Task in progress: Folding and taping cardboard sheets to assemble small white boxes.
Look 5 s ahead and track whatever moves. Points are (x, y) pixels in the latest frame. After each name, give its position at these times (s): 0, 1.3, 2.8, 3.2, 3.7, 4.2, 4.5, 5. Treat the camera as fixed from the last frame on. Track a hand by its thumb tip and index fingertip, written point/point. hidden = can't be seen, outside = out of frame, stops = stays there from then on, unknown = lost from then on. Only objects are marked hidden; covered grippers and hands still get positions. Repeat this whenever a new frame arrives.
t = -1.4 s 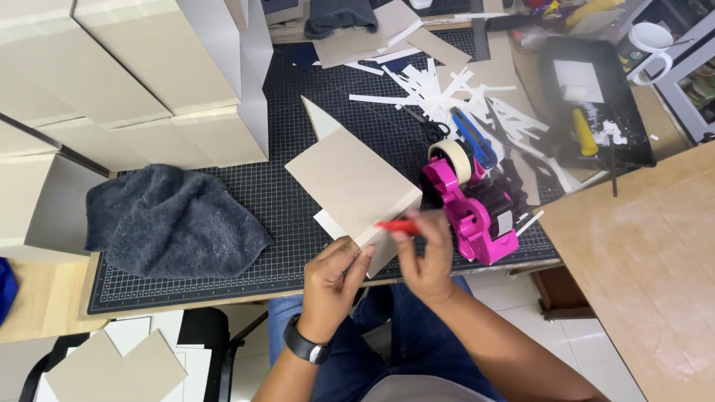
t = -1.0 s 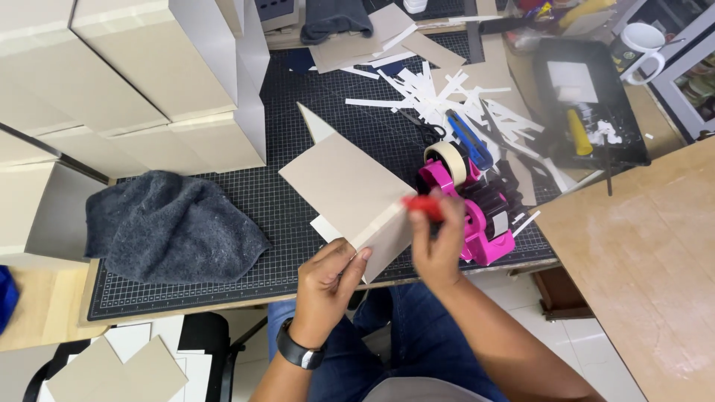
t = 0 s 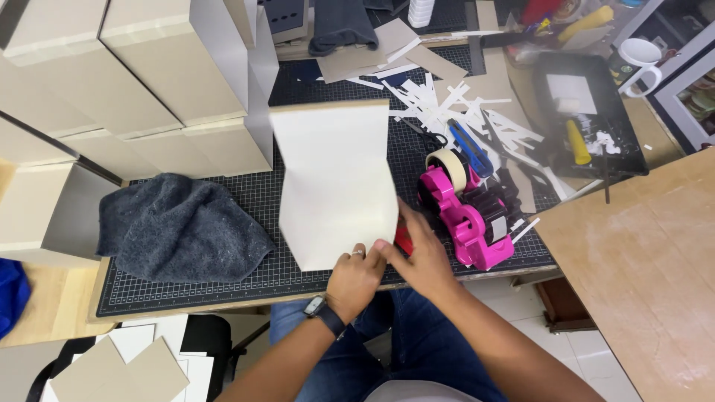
folded cardboard box: (335, 190) (381, 168) (347, 195) (348, 206) stops
thin glue brush: (606, 175) (606, 175) (679, 147) (668, 154) (646, 194) (462, 190) (459, 184) (476, 190)
left hand: (375, 262)/(384, 251) (400, 219)/(406, 200) (332, 159)/(331, 122) (341, 158)/(334, 124) (351, 162)/(339, 131) stops
right hand: (376, 242)/(399, 196) (568, 207)/(612, 166) (664, 138)/(651, 147) (650, 144)/(646, 145) (607, 167)/(591, 178) (444, 182)/(430, 185) (446, 177)/(433, 181) (469, 182)/(447, 191)

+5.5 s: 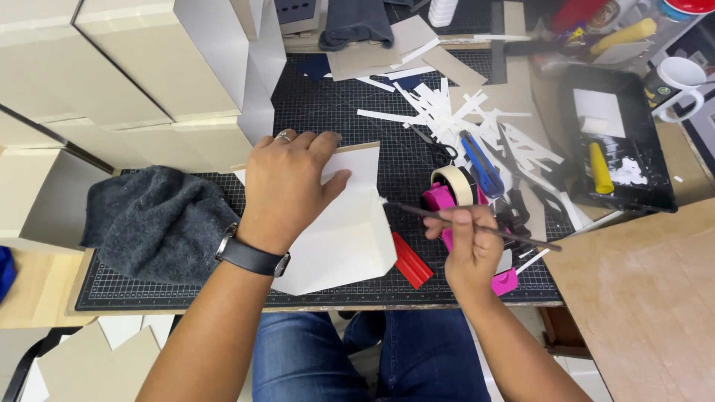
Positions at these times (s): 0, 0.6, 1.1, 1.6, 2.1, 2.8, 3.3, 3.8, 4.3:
folded cardboard box: (332, 223) (333, 224) (333, 224) (333, 223) (333, 221) (332, 223) (333, 223) (332, 216) (313, 215)
thin glue brush: (471, 226) (484, 242) (484, 256) (514, 283) (501, 280) (487, 243) outside (644, 216) (644, 216)
left hand: (341, 175)/(336, 144) (341, 175)/(335, 143) (341, 174)/(335, 143) (343, 171)/(336, 141) (342, 170)/(336, 139) (341, 173)/(335, 141) (337, 176)/(334, 140) (328, 162)/(329, 122) (349, 230)/(363, 208)
right hand: (460, 209)/(438, 217) (484, 234)/(453, 236) (472, 244)/(444, 242) (514, 271)/(478, 279) (499, 270)/(466, 272) (488, 231)/(455, 238) (711, 204)/(698, 205) outside (376, 287)/(384, 179)

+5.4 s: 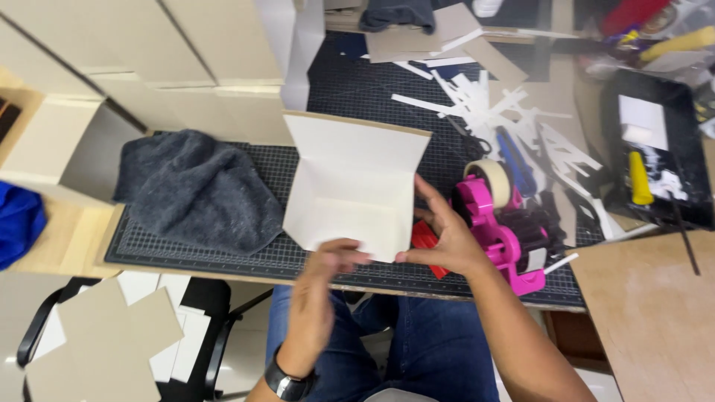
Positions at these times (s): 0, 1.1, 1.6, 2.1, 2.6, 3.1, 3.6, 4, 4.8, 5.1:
folded cardboard box: (354, 190) (360, 190) (350, 200) (353, 200) (352, 201) stops
left hand: (327, 256)/(371, 260) (382, 161)/(414, 97) (377, 226)/(405, 183) (377, 240)/(406, 201) (382, 241)/(404, 204) (377, 239)/(401, 205) (376, 243)/(399, 209) (376, 244)/(400, 210) (389, 254)/(401, 213) (394, 255)/(406, 213)
right hand: (399, 257)/(417, 178) (394, 260)/(418, 185) (393, 260)/(418, 188) (391, 260)/(417, 202) (390, 260)/(413, 203) (388, 261)/(406, 212) stops

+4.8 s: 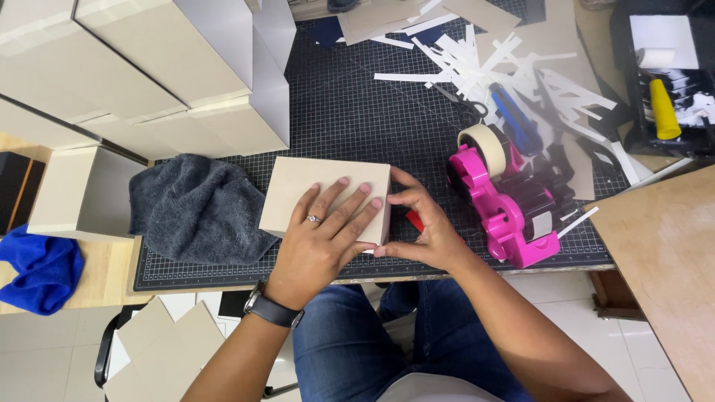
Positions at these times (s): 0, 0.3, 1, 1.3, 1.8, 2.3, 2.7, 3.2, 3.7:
left hand: (376, 245)/(379, 202) (380, 246)/(383, 202) (383, 246)/(384, 203) (384, 246)/(383, 204) (368, 226)/(379, 200) (371, 224)/(375, 203) (373, 225)/(373, 208) (369, 222)/(368, 205) (368, 217)/(369, 208)
right hand: (379, 252)/(389, 201) (379, 252)/(390, 202) (377, 251)/(390, 200) (376, 255)/(393, 198) (589, 163)/(587, 152) (546, 152)/(536, 169) (540, 138)/(550, 148) (522, 177)/(540, 180) (489, 194)/(484, 192)

